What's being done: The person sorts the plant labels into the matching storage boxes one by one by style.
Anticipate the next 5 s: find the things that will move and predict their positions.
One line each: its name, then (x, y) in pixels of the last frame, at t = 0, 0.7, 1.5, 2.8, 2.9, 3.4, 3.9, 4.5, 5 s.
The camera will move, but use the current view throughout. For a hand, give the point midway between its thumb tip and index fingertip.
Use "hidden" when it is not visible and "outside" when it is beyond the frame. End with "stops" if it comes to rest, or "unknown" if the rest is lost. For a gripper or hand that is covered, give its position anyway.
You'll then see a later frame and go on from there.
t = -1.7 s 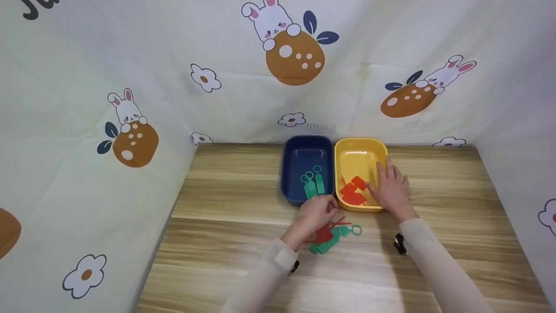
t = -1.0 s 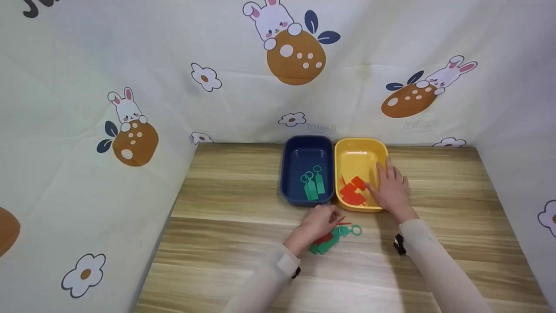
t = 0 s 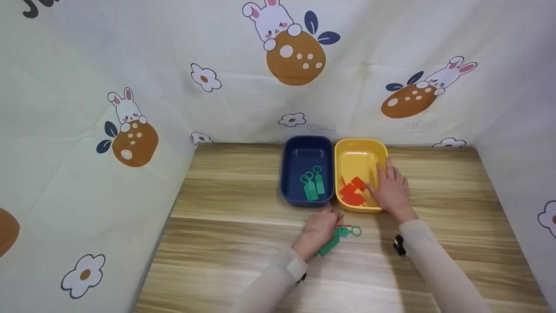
red plant label with thin stem: (339, 219) (341, 220) (339, 223) (341, 209) (342, 205) (348, 193) (348, 190) stops
left hand: (331, 225) (333, 226) (332, 230) (337, 210) (339, 207) (343, 195) (343, 189) (346, 195) (347, 193)

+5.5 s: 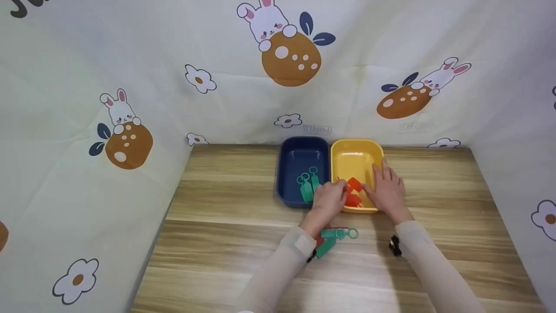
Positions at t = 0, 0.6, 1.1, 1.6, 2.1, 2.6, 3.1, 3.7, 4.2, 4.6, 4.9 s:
left hand: (343, 194) (343, 193) (339, 190) (336, 192) (330, 198) (327, 208) (327, 221) (322, 227) (318, 228) stops

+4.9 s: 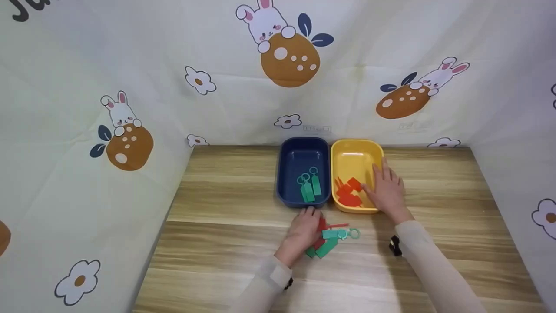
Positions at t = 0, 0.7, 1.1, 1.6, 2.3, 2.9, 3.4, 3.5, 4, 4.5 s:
red plant label with thin stem: (323, 225) (321, 226) (320, 224) (322, 221) (330, 208) (343, 190) stops
left hand: (317, 226) (313, 223) (312, 222) (315, 219) (323, 206) (333, 194) (335, 195) (334, 196) (330, 201) (325, 207)

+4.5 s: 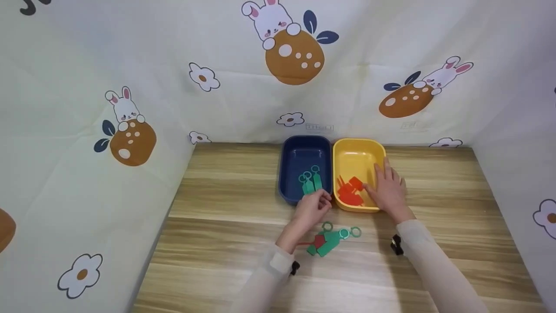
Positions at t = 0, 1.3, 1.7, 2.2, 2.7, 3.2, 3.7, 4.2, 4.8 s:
left hand: (327, 205) (303, 233) (301, 239) (302, 246) (300, 244) (300, 243) (299, 242) (298, 238) (299, 237)

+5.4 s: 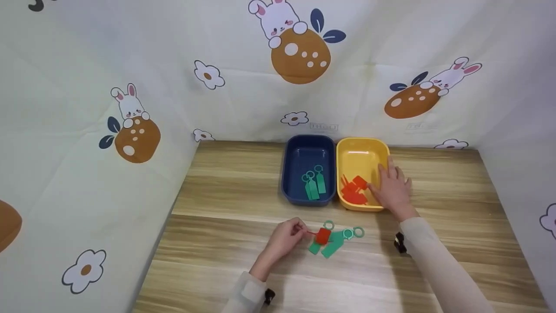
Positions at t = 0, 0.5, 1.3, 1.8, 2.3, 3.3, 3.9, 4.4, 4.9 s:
red plant label with thin stem: (321, 236) (326, 225) (338, 197) (350, 192) stops
left hand: (303, 233) (307, 222) (321, 195) (335, 187) (342, 188) (348, 191) (346, 183) (339, 182) (319, 175)

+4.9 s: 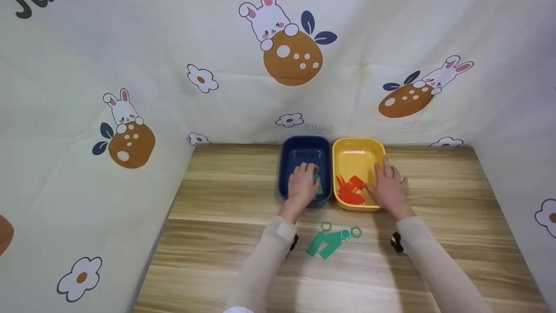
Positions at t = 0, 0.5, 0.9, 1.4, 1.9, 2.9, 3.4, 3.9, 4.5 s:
left hand: (315, 176) (293, 171) stops

